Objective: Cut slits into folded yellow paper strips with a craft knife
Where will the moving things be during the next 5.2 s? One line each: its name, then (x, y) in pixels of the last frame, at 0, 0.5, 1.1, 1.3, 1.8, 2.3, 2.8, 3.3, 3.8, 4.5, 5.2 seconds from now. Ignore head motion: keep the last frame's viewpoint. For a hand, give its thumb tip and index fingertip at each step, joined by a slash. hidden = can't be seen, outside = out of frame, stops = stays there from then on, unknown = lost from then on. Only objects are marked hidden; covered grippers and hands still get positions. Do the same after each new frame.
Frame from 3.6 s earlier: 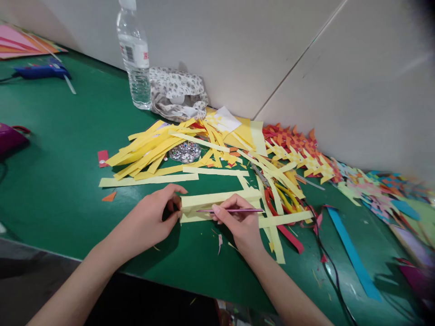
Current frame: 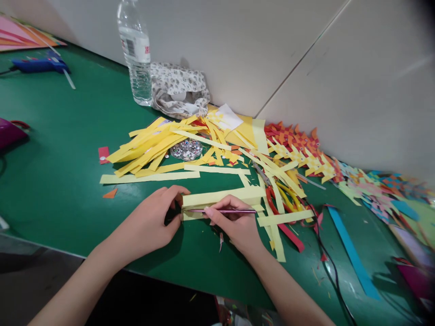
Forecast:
purple craft knife: (224, 211) (225, 210) (226, 210) (227, 210) (233, 208) (246, 206) stops
right hand: (205, 209)/(212, 213) (206, 208)/(212, 213) (207, 207)/(214, 212) (207, 207)/(214, 212) (213, 205)/(221, 210) (227, 201)/(235, 207) (225, 201)/(233, 206) (226, 199)/(234, 206) (226, 200)/(234, 206) (227, 199)/(234, 206) (224, 202)/(231, 206)

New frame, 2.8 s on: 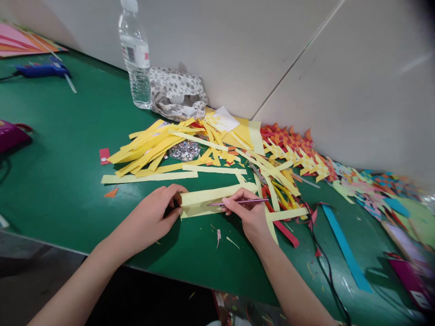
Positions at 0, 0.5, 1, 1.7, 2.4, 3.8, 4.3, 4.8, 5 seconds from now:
purple craft knife: (239, 203) (240, 202) (239, 202) (241, 201) (239, 202) (231, 205) (230, 204) (238, 202) (243, 199)
right hand: (221, 199)/(229, 203) (223, 197)/(230, 204) (222, 198)/(230, 204) (223, 197)/(231, 203) (221, 199)/(228, 204) (215, 202)/(222, 206) (212, 202)/(219, 206) (221, 198)/(230, 203) (226, 195)/(234, 201)

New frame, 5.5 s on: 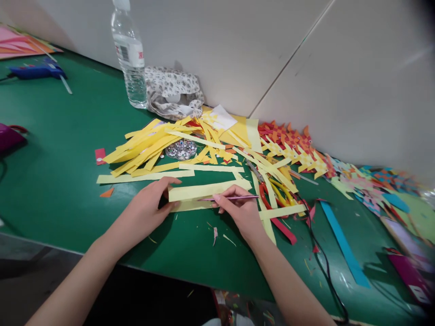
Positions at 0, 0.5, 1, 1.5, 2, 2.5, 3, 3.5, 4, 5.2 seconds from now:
purple craft knife: (229, 198) (237, 196) (230, 197) (236, 197) (231, 197) (232, 197) (240, 195) (244, 194) (242, 190) (238, 196)
left hand: (177, 198)/(180, 184) (177, 198)/(179, 186) (177, 198)/(179, 187) (178, 198)/(179, 188) (178, 198)/(179, 188) (177, 199)/(179, 188) (177, 199)/(179, 187) (175, 197)/(176, 181) (224, 241)/(223, 216) (207, 222)/(207, 202)
right hand: (212, 195)/(220, 199) (222, 192)/(229, 198) (214, 195)/(221, 199) (220, 192)/(228, 198) (216, 194)/(224, 198) (215, 194)/(224, 199) (223, 192)/(232, 198) (229, 191)/(236, 198) (231, 185)/(237, 193) (228, 191)/(230, 196)

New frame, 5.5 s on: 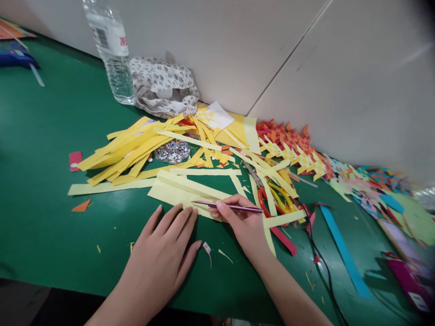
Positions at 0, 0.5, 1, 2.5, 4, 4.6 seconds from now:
purple craft knife: (229, 206) (230, 207) (236, 209) (244, 206) (267, 203) (237, 201)
wide folded pale yellow paper strip: (196, 197) (196, 197) (196, 197) (199, 193) (205, 177) (201, 192)
left hand: (198, 236)/(199, 213) (199, 236)/(200, 212) (197, 236)/(200, 212) (182, 190)/(190, 185) (189, 181)/(187, 175) (180, 190)/(193, 184)
right hand: (217, 201)/(219, 206) (216, 201)/(220, 206) (222, 203)/(227, 208) (230, 200)/(232, 204) (250, 191)/(252, 194) (227, 197)/(226, 199)

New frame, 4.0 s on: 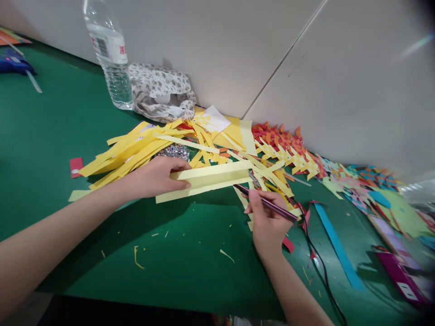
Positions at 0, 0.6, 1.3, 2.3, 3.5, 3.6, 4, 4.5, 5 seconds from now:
purple craft knife: (265, 203) (237, 202) (232, 199) (232, 200) (233, 201) (233, 201) (242, 201) (239, 201) (234, 201)
wide folded pale yellow paper strip: (205, 179) (201, 194) (200, 194) stops
left hand: (190, 184)/(188, 178) (182, 193)/(193, 186) (182, 194)/(192, 186) (183, 195)/(192, 185) (182, 194)/(191, 186) (181, 194)/(192, 186) (183, 194)/(190, 185) (182, 195)/(190, 187) (187, 196)/(192, 185)
right hand: (249, 192)/(251, 195) (227, 198)/(226, 200) (221, 196)/(219, 197) (225, 196)/(223, 198) (224, 197)/(223, 200) (224, 197)/(223, 200) (233, 196)/(233, 199) (228, 197)/(227, 200) (224, 198)/(224, 200)

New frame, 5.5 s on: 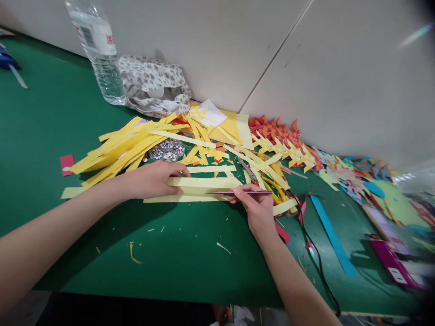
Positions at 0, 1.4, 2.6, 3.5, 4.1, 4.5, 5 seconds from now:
purple craft knife: (242, 193) (236, 194) (235, 193) (238, 193) (249, 193) (255, 191) (264, 190)
right hand: (233, 189)/(233, 192) (226, 190)/(226, 193) (225, 190)/(225, 193) (228, 190)/(227, 194) (239, 188)/(239, 192) (247, 188)/(249, 191) (255, 186)/(256, 190)

